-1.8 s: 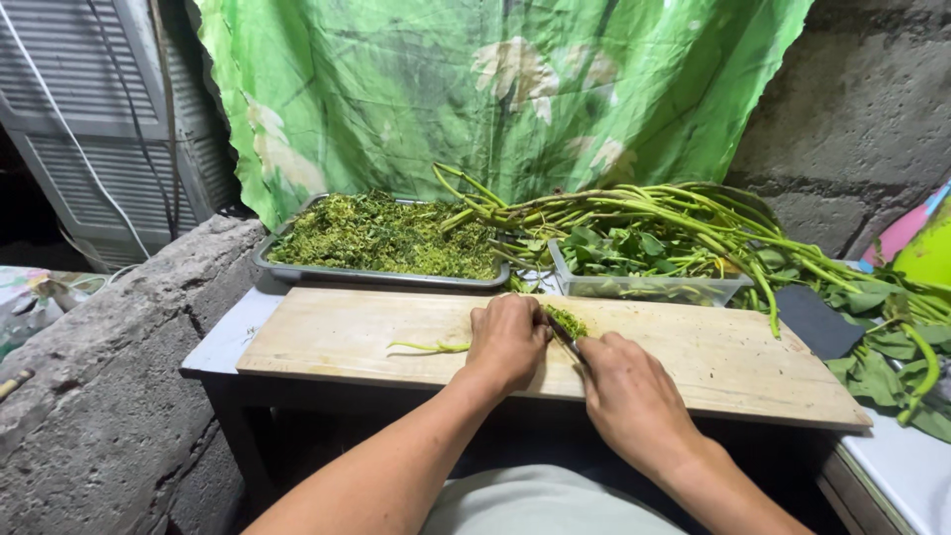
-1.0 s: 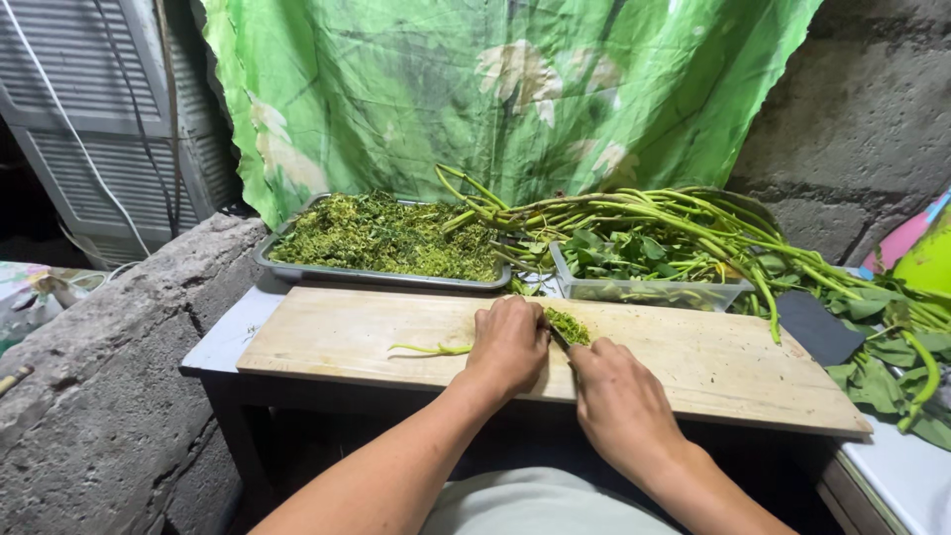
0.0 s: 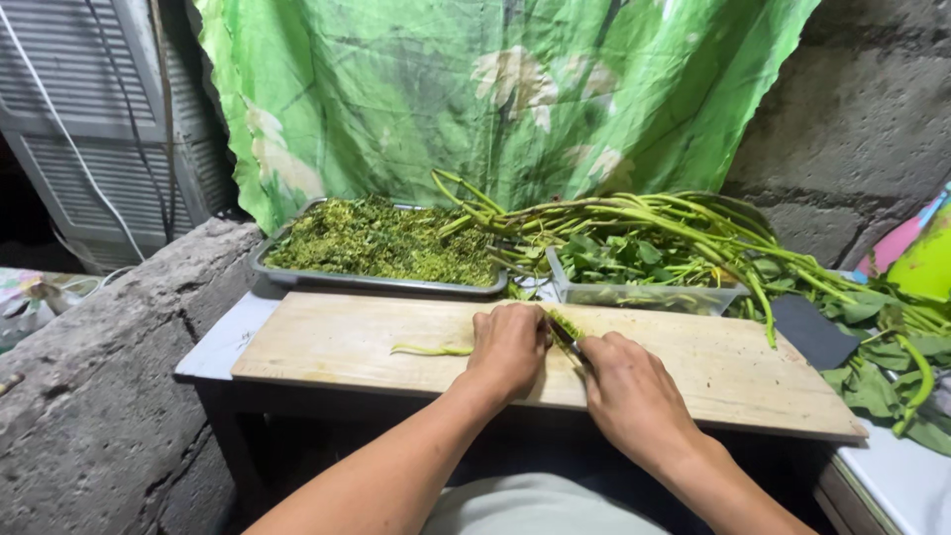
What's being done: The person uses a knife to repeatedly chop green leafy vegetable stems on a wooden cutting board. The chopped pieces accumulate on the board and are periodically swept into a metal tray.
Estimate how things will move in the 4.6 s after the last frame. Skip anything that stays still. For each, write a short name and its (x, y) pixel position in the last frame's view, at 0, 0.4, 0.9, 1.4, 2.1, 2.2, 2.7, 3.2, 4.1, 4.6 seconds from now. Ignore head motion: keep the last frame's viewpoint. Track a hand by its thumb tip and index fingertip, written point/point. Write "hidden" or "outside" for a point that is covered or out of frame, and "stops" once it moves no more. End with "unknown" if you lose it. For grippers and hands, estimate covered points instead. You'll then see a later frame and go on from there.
small kitchen knife: (565, 336) (548, 327) (556, 338) (562, 346) (567, 343) (566, 342) (569, 341) (551, 321) (562, 342) (562, 340)
right hand: (590, 367)/(586, 352) (567, 349)/(565, 343) (577, 369)/(574, 358) (586, 377)/(581, 364) (589, 371)/(584, 354) (585, 370)/(583, 360) (592, 369)/(589, 351) (568, 342)/(566, 336) (589, 374)/(583, 359) (586, 366)/(581, 351)

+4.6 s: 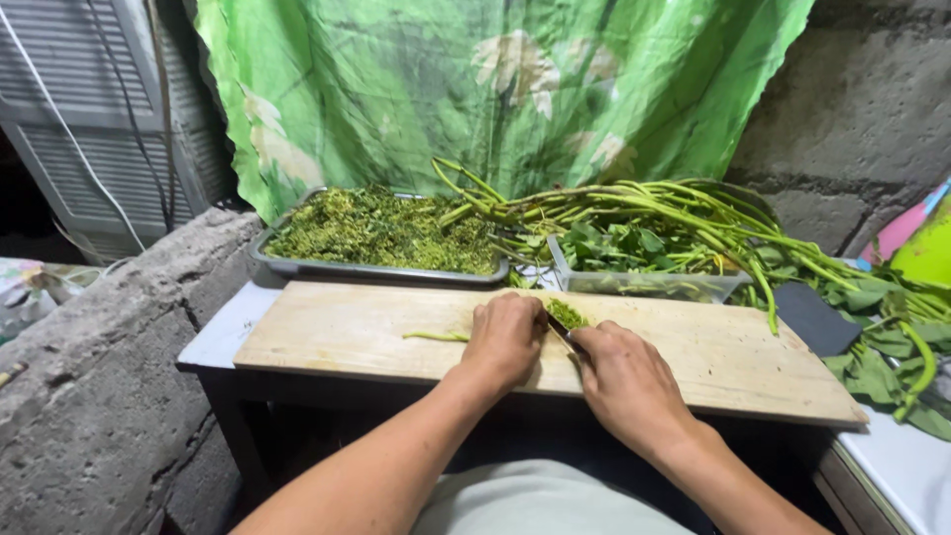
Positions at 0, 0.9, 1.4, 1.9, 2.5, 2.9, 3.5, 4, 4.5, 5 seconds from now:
small kitchen knife: (560, 330) (551, 318) (554, 327) (559, 334) (565, 335) (556, 327) (556, 330) (559, 332) (557, 329) (554, 311)
right hand: (584, 356)/(579, 340) (570, 337)/(563, 322) (576, 354)/(570, 344) (585, 362)/(579, 349) (588, 357)/(583, 343) (579, 356)/(572, 343) (580, 361)/(576, 350) (586, 361)/(579, 347) (582, 356)/(575, 337) (579, 342)/(575, 328)

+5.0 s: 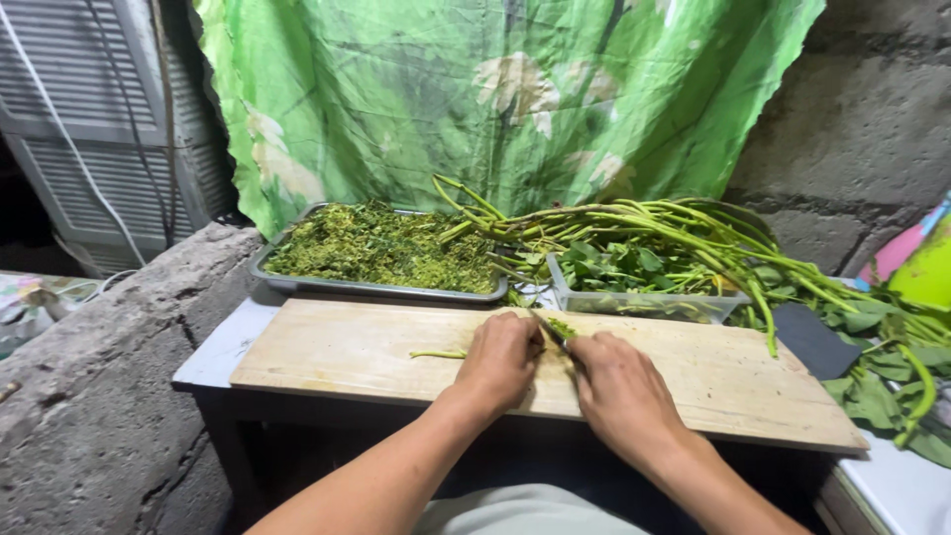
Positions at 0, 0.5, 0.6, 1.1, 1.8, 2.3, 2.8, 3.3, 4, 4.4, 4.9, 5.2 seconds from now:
small kitchen knife: (553, 334) (543, 327) (551, 331) (546, 339) (553, 334) (549, 347) (557, 358) (556, 355) (557, 358) (560, 345) (546, 332) (558, 360)
right hand: (577, 366)/(573, 351) (562, 350)/(557, 340) (571, 357)/(569, 345) (564, 356)/(558, 347) (572, 360)/(568, 348) (568, 373)/(562, 361) (584, 391)/(576, 370) (582, 380)/(576, 365) (583, 387)/(575, 373) (585, 376)/(579, 360) (568, 357)/(560, 340) (581, 387)/(575, 372)

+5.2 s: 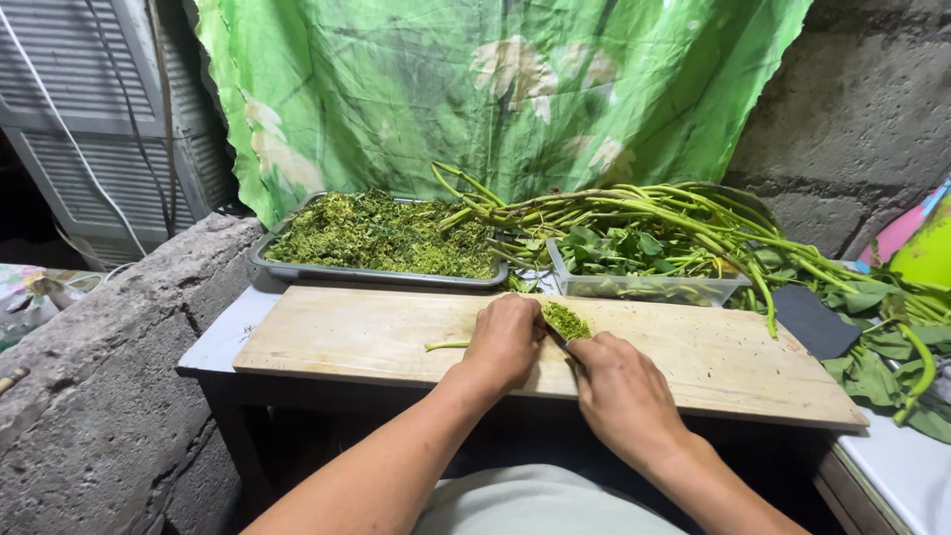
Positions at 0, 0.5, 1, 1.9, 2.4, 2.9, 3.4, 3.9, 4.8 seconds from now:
small kitchen knife: (557, 339) (564, 335) (546, 313) (558, 338) (557, 333) (557, 312) (544, 324) (552, 332) (558, 332)
right hand: (581, 365)/(574, 350) (584, 358)/(577, 343) (566, 337)/(563, 328) (585, 365)/(576, 349) (580, 358)/(576, 344) (579, 336)/(572, 320) (559, 335)/(556, 326) (571, 358)/(565, 346) (581, 358)/(575, 340)

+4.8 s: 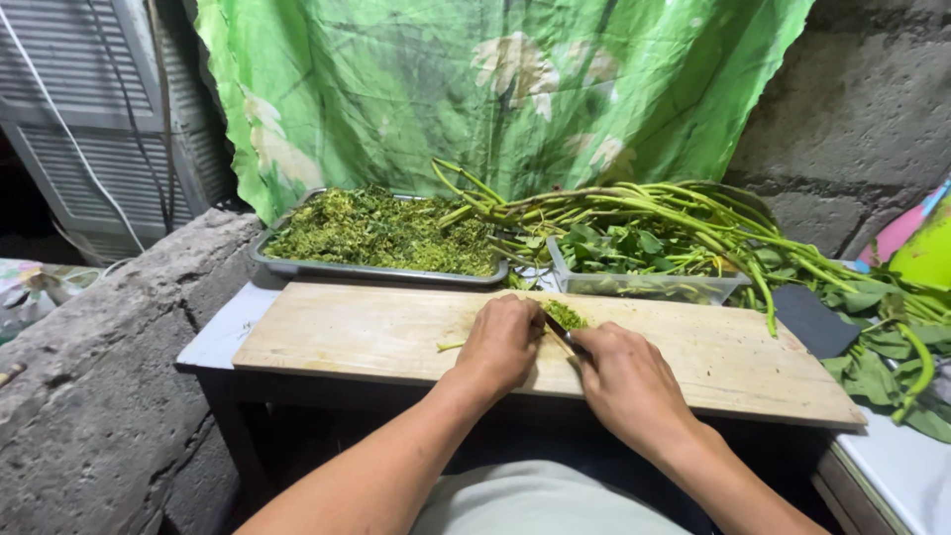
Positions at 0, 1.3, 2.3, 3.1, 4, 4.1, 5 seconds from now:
small kitchen knife: (560, 331) (557, 336) (558, 333) (546, 321) (557, 331) (557, 337) (535, 305)
right hand: (582, 357)/(577, 340) (589, 368)/(581, 350) (582, 360)/(574, 347) (562, 337)/(557, 324) (585, 363)/(578, 346) (590, 371)/(576, 348) (554, 330)/(551, 318)

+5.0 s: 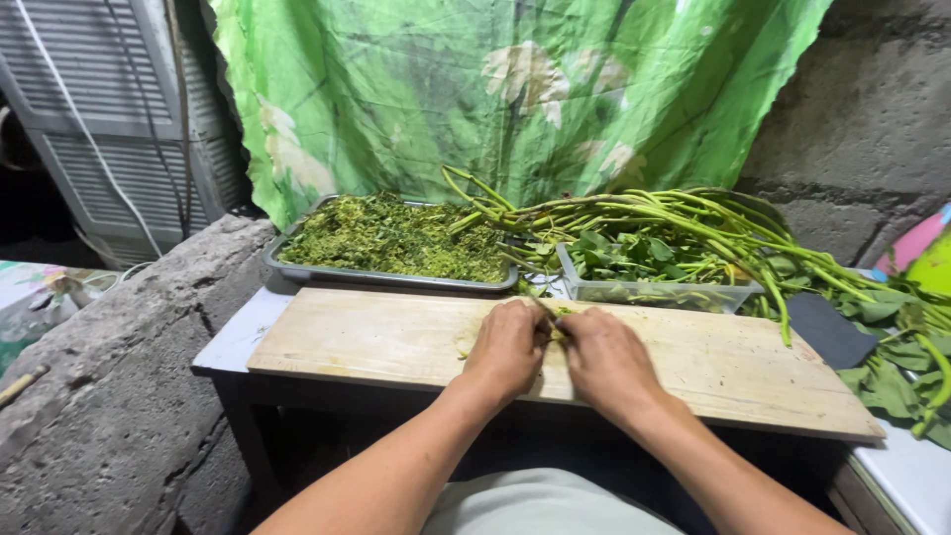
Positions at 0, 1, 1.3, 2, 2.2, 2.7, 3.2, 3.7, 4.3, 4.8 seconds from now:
small kitchen knife: (548, 314) (564, 342) (558, 322) (568, 340) (562, 343) (579, 342) (565, 334) (573, 346) (572, 346) (569, 335)
small bunch of green stems: (464, 355) (467, 356) (466, 355) (467, 358) (466, 356) (476, 354) (544, 340) stops
left hand: (539, 332)/(543, 329) (540, 332)/(545, 330) (535, 334)/(540, 331) (542, 332)/(544, 333) (542, 331)/(542, 332) (549, 337)/(552, 334) (557, 340)/(555, 336) (552, 341)/(554, 333) (551, 341)/(551, 334) (541, 335)/(548, 333)
right hand: (567, 339)/(564, 327) (589, 370)/(581, 358) (575, 343)/(572, 331) (595, 367)/(589, 351) (583, 370)/(574, 352) (607, 370)/(598, 350) (582, 357)/(576, 343) (598, 374)/(591, 355) (604, 381)/(596, 362) (595, 364)/(588, 346)

